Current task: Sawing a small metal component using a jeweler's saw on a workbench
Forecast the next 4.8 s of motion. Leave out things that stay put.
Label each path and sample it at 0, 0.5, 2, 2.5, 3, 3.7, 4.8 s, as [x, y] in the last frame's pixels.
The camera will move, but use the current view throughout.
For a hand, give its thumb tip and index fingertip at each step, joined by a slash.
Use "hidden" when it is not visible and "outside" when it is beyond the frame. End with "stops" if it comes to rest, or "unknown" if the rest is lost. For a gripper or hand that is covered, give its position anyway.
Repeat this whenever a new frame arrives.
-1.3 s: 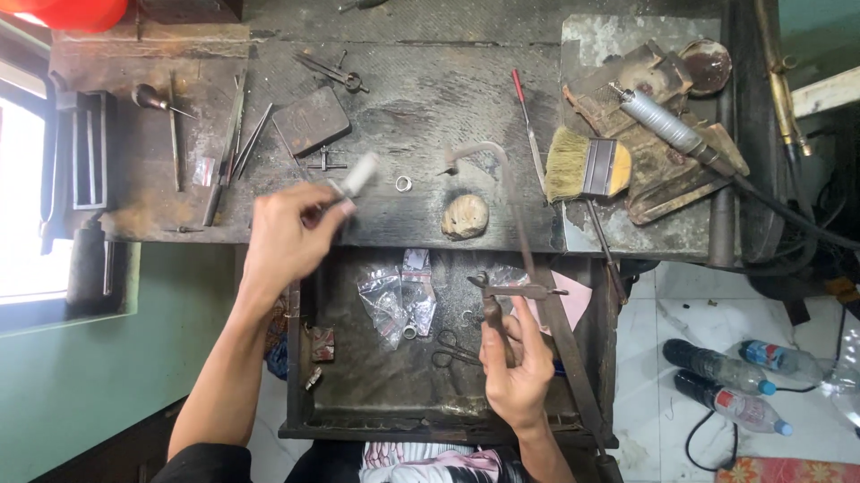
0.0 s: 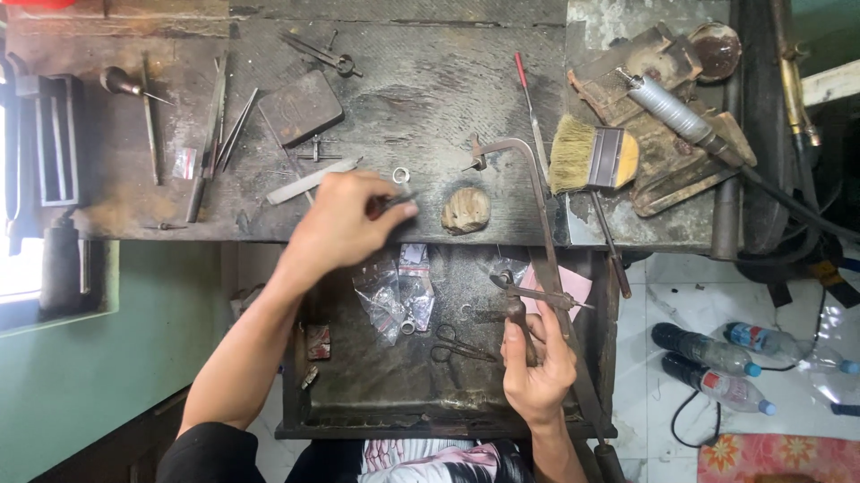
jeweler's saw: [532, 252] [531, 247] [475, 243] [465, 241] [467, 244] [475, 253] [464, 214]
small metal pliers: [390, 204] [433, 194] [442, 210] [443, 216] stops
left hand: [416, 210]/[408, 205] [449, 197]/[438, 197] [444, 214]/[433, 205] [442, 215]/[436, 208] stops
right hand: [512, 329]/[536, 303] [504, 337]/[526, 297] [487, 309]/[496, 295] [479, 307]/[482, 297] [483, 313]/[487, 292] [488, 322]/[488, 295] [475, 287]/[475, 262]

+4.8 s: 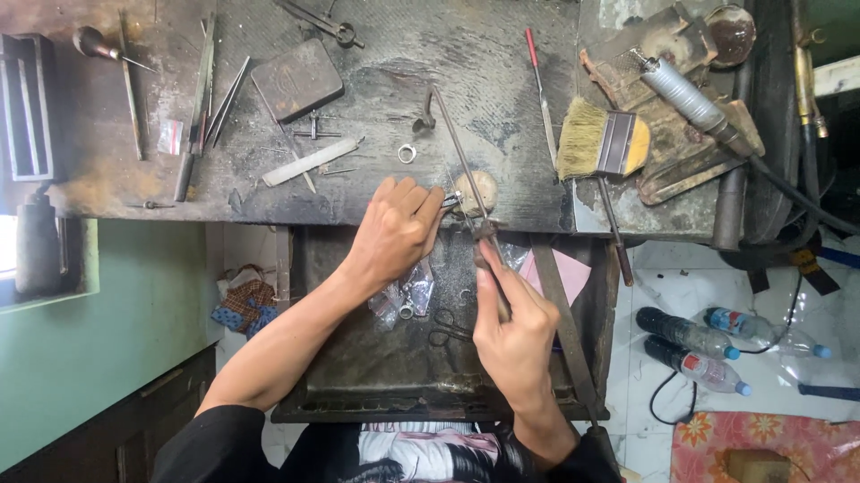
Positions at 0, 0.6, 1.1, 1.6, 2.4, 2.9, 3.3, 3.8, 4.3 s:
jeweler's saw: [473, 199] [474, 193] [479, 212] [483, 240] [484, 224] [482, 212] [488, 241] [478, 232] [547, 198]
small metal pliers: [447, 203] [447, 201] [446, 202] [447, 201] [446, 202] [446, 202] [448, 201] [447, 202] [430, 211]
left hand: [442, 201]/[437, 196] [442, 200]/[434, 201] [443, 201]/[435, 197] [441, 199]/[436, 196] [440, 198]/[431, 206] [441, 201]/[434, 199] [442, 199]/[434, 203] [441, 199]/[433, 203] [442, 223]/[444, 220]
right hand: [484, 274]/[483, 248] [480, 272]/[481, 246] [484, 286]/[489, 255] [489, 314]/[492, 285] [492, 298]/[491, 268] [486, 289]/[487, 257] [496, 317]/[496, 287] [480, 303]/[485, 276] [565, 251]/[568, 232]

